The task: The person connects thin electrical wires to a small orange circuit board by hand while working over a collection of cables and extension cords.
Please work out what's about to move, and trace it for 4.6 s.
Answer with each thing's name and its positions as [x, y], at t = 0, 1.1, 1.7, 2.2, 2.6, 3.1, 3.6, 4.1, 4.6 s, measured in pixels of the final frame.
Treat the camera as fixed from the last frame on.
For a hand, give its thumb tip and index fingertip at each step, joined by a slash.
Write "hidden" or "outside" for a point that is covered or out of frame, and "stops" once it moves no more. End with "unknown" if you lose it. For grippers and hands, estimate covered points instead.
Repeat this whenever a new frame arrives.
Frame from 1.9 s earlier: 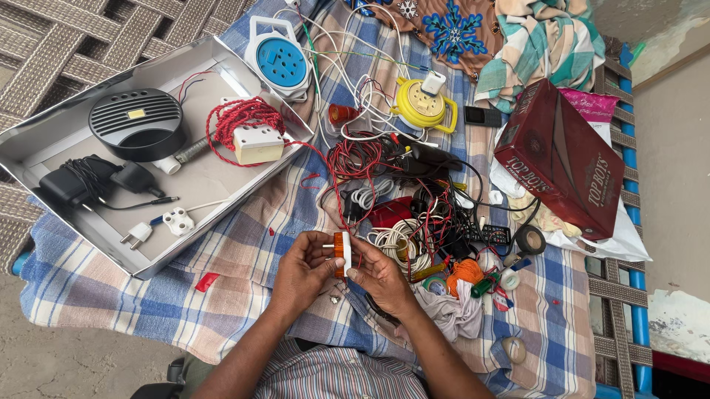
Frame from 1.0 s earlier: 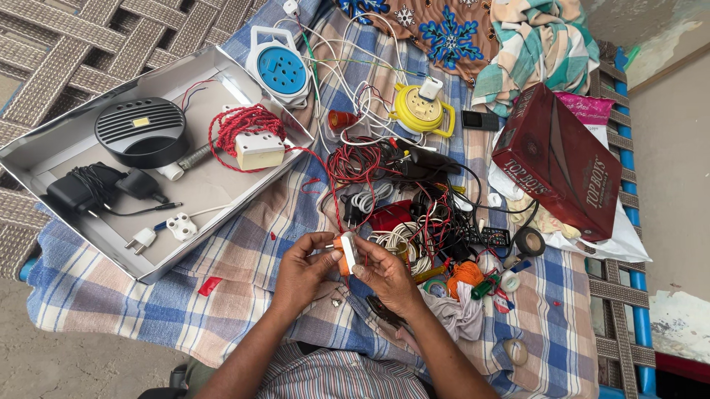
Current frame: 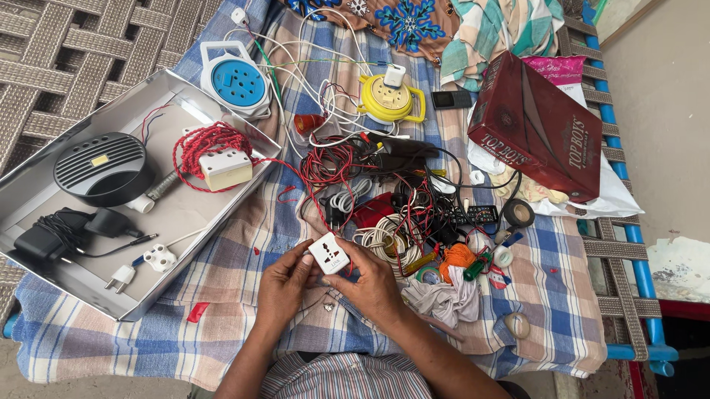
white socket faceplate: [328, 254] [323, 258] [322, 261] [320, 261] [319, 263] [317, 266] stops
left hand: [310, 258]/[313, 242] [315, 265]/[309, 253] [314, 265]/[307, 253] [313, 267]/[305, 256] [314, 269]/[305, 256] stops
right hand: [326, 281]/[338, 238] [322, 286]/[332, 242] [320, 286]/[330, 247] [319, 288]/[328, 249] [318, 289]/[328, 248] [327, 281]/[327, 251] [330, 282]/[328, 254] [345, 277]/[340, 253] [369, 271]/[370, 259]

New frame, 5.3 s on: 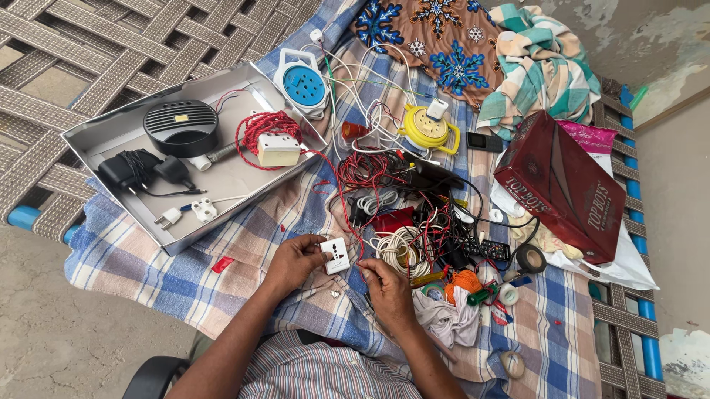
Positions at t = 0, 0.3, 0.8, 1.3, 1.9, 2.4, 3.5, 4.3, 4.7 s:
white socket faceplate: [335, 255] [334, 256] [333, 255] [332, 254] [334, 247] [355, 241] [353, 237] [363, 233] [356, 240]
orange plug adapter base: hidden hidden hidden hidden [324, 259] [329, 249] [329, 247] [338, 254] [342, 258]
left hand: [329, 257]/[327, 242] [329, 258]/[326, 244] [327, 259]/[325, 244] [327, 256]/[323, 243] [319, 251]/[324, 239] [319, 251]/[321, 237] [317, 246]/[314, 232] [357, 249]/[363, 214] [350, 258]/[358, 220]
right hand: [363, 270]/[361, 263] [362, 268]/[358, 260] [361, 269]/[358, 260] [363, 262]/[361, 248] [333, 265]/[344, 237] [354, 260]/[368, 234] [348, 265]/[348, 257] [381, 254]/[380, 246] [374, 251]/[373, 245]

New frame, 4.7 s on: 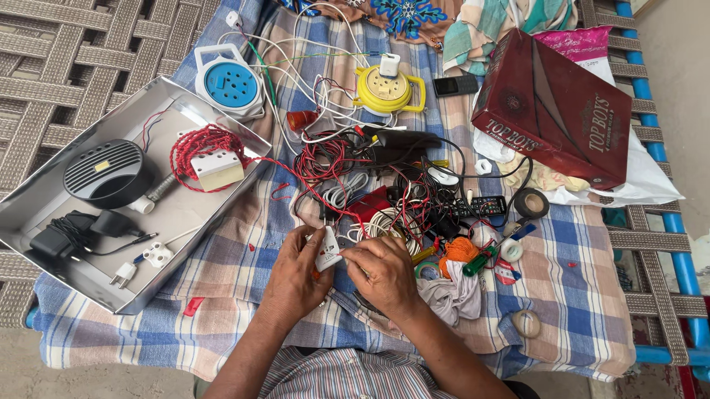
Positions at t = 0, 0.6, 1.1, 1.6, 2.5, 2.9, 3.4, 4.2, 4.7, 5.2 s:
white socket faceplate: [327, 249] [328, 252] [328, 253] [329, 254] [329, 258] [324, 256] [317, 264] stops
orange plug adapter base: [316, 273] [316, 276] [316, 274] [317, 276] [320, 275] [312, 271] [309, 263] [304, 251] [305, 253] hidden
left hand: [326, 269]/[323, 228] [326, 277]/[321, 224] [328, 277]/[316, 224] [328, 278]/[320, 226] [334, 285]/[321, 230] [332, 283]/[309, 229] [324, 291]/[299, 239] [316, 292]/[297, 246] [319, 286]/[295, 242] [317, 290]/[299, 247]
right hand: [347, 259]/[344, 253] [343, 265]/[339, 256] [346, 264]/[343, 256] [346, 265]/[345, 256] [343, 265]/[341, 258] [354, 261]/[352, 258] [337, 282]/[332, 249] [317, 284]/[323, 249] [319, 280]/[326, 246] [313, 285]/[321, 250]

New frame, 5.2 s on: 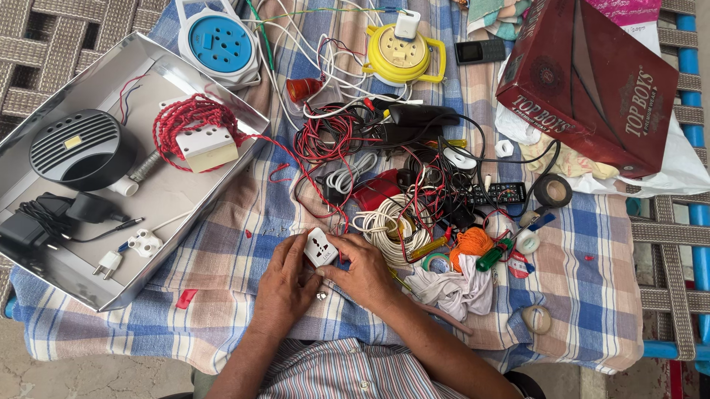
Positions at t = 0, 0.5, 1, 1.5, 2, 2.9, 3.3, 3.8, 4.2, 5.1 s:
right hand: [318, 273]/[327, 235] [349, 252]/[340, 240] [338, 261]/[336, 252] [336, 260]/[334, 250] [337, 262]/[337, 255] [342, 256]/[338, 249] [342, 258]/[338, 249] [339, 258]/[337, 253] [349, 251]/[344, 238] [349, 262]/[344, 253]

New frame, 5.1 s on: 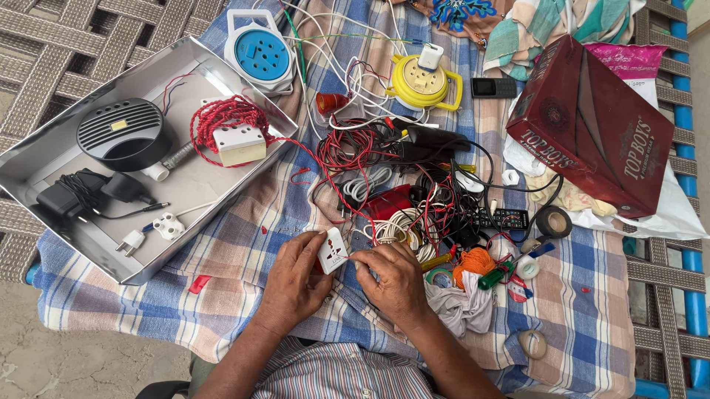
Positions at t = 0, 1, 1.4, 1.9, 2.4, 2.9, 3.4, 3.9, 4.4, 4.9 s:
white socket faceplate: [333, 250] [337, 254] [339, 256] [347, 260] [357, 255] [356, 259] [363, 262] [377, 262] stops
orange plug adapter base: [319, 262] hidden hidden [330, 253] [327, 239] [328, 259] [325, 255] [325, 245] stops
left hand: [330, 276]/[323, 232] [326, 279]/[329, 234] [328, 281]/[331, 237] [339, 281]/[334, 235] [336, 278]/[355, 251] [344, 258]/[344, 234] [343, 262]/[341, 233] [343, 266]/[339, 254] [342, 267]/[342, 258] [341, 287]/[335, 255]
right hand: [359, 265]/[356, 255] [355, 262]/[352, 254] [351, 264]/[348, 253] [352, 259]/[349, 253] [359, 261]/[356, 250] [364, 262]/[354, 247] [350, 280]/[348, 241] [361, 268]/[360, 251] [356, 273]/[357, 268] [359, 280]/[361, 273]

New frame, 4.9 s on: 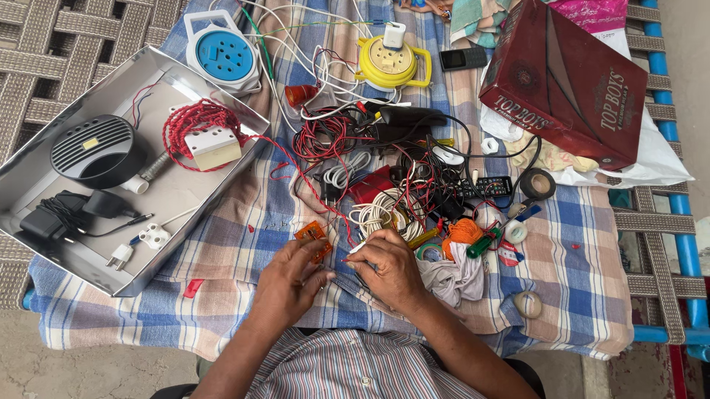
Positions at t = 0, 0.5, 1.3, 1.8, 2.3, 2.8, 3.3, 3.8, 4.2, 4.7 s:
white socket faceplate: [357, 246] [350, 242] [341, 228] stops
small shiny metal contact: hidden [325, 286] [325, 286] [325, 286] [325, 286] [322, 283] [325, 273] stops
left hand: [331, 274]/[322, 243] [328, 288]/[325, 283] [323, 284]/[318, 261] [323, 270]/[310, 275] [320, 297]/[315, 278] [324, 289]/[320, 278] [326, 281]/[324, 279] [320, 280]/[323, 270] stops
right hand: [351, 266]/[351, 258] [340, 288]/[340, 280] [338, 278]/[344, 275] [331, 274]/[333, 268] [349, 266]/[346, 258] [348, 274]/[338, 266] [332, 286]/[333, 270] stops

